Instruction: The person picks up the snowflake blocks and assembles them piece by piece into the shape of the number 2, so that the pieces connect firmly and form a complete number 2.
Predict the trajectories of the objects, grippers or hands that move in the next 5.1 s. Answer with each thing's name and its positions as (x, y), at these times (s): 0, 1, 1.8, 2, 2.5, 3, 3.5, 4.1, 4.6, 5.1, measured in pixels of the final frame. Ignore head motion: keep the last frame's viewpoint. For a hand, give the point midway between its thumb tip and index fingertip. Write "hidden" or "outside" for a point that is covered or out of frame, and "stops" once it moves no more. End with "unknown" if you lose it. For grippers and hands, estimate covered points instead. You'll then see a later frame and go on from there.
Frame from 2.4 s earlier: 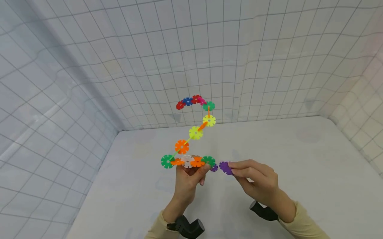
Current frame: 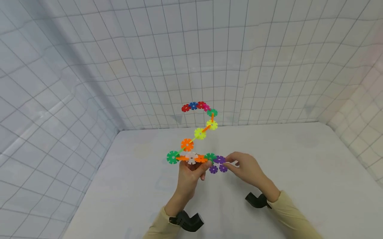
multicolored snowflake block assembly shaped like a 2: (200, 133) (196, 132) (202, 134) (202, 134) (203, 136) (203, 136) (196, 132) (191, 130) stops
purple snowflake block: (220, 160) (216, 157) (221, 161) (221, 162) (223, 165) (223, 164) (215, 156) (211, 154) stops
purple snowflake block: (223, 168) (226, 161) (233, 161) (232, 163) (232, 165) (231, 164) (225, 157) (220, 154) stops
purple snowflake block: (214, 169) (214, 169) (214, 169) (214, 169) (214, 169) (214, 169) (214, 169) (213, 168) (218, 170) (233, 156)
left hand: (202, 159) (199, 158) (202, 161) (202, 161) (204, 164) (204, 163) (200, 157) (195, 155) stops
right hand: (218, 164) (221, 161) (228, 161) (228, 163) (228, 165) (226, 165) (226, 153) (206, 169) (213, 168) (227, 155)

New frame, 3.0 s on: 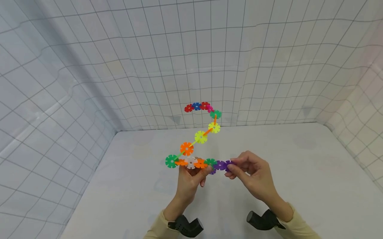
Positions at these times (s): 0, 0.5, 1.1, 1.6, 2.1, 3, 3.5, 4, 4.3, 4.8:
multicolored snowflake block assembly shaped like a 2: (201, 137) (194, 133) (189, 131) (189, 131) (189, 131) (193, 132) (194, 133) (197, 133) (197, 134) (200, 136)
purple snowflake block: (221, 165) (213, 158) (209, 155) (208, 156) (208, 155) (211, 157) (212, 158) (215, 161) (216, 162) (218, 165)
purple snowflake block: (229, 166) (223, 158) (218, 155) (218, 156) (218, 156) (221, 158) (222, 159) (225, 162) (225, 163) (228, 165)
purple snowflake block: (212, 171) (212, 171) (212, 169) (216, 171) (232, 157) (234, 159) (235, 163) (238, 164) (238, 166) (239, 167)
left hand: (202, 165) (198, 159) (193, 156) (193, 156) (193, 157) (195, 158) (196, 159) (198, 160) (198, 162) (201, 165)
right hand: (224, 167) (224, 154) (205, 170) (211, 170) (225, 156) (231, 158) (231, 160) (232, 161) (232, 162) (235, 163)

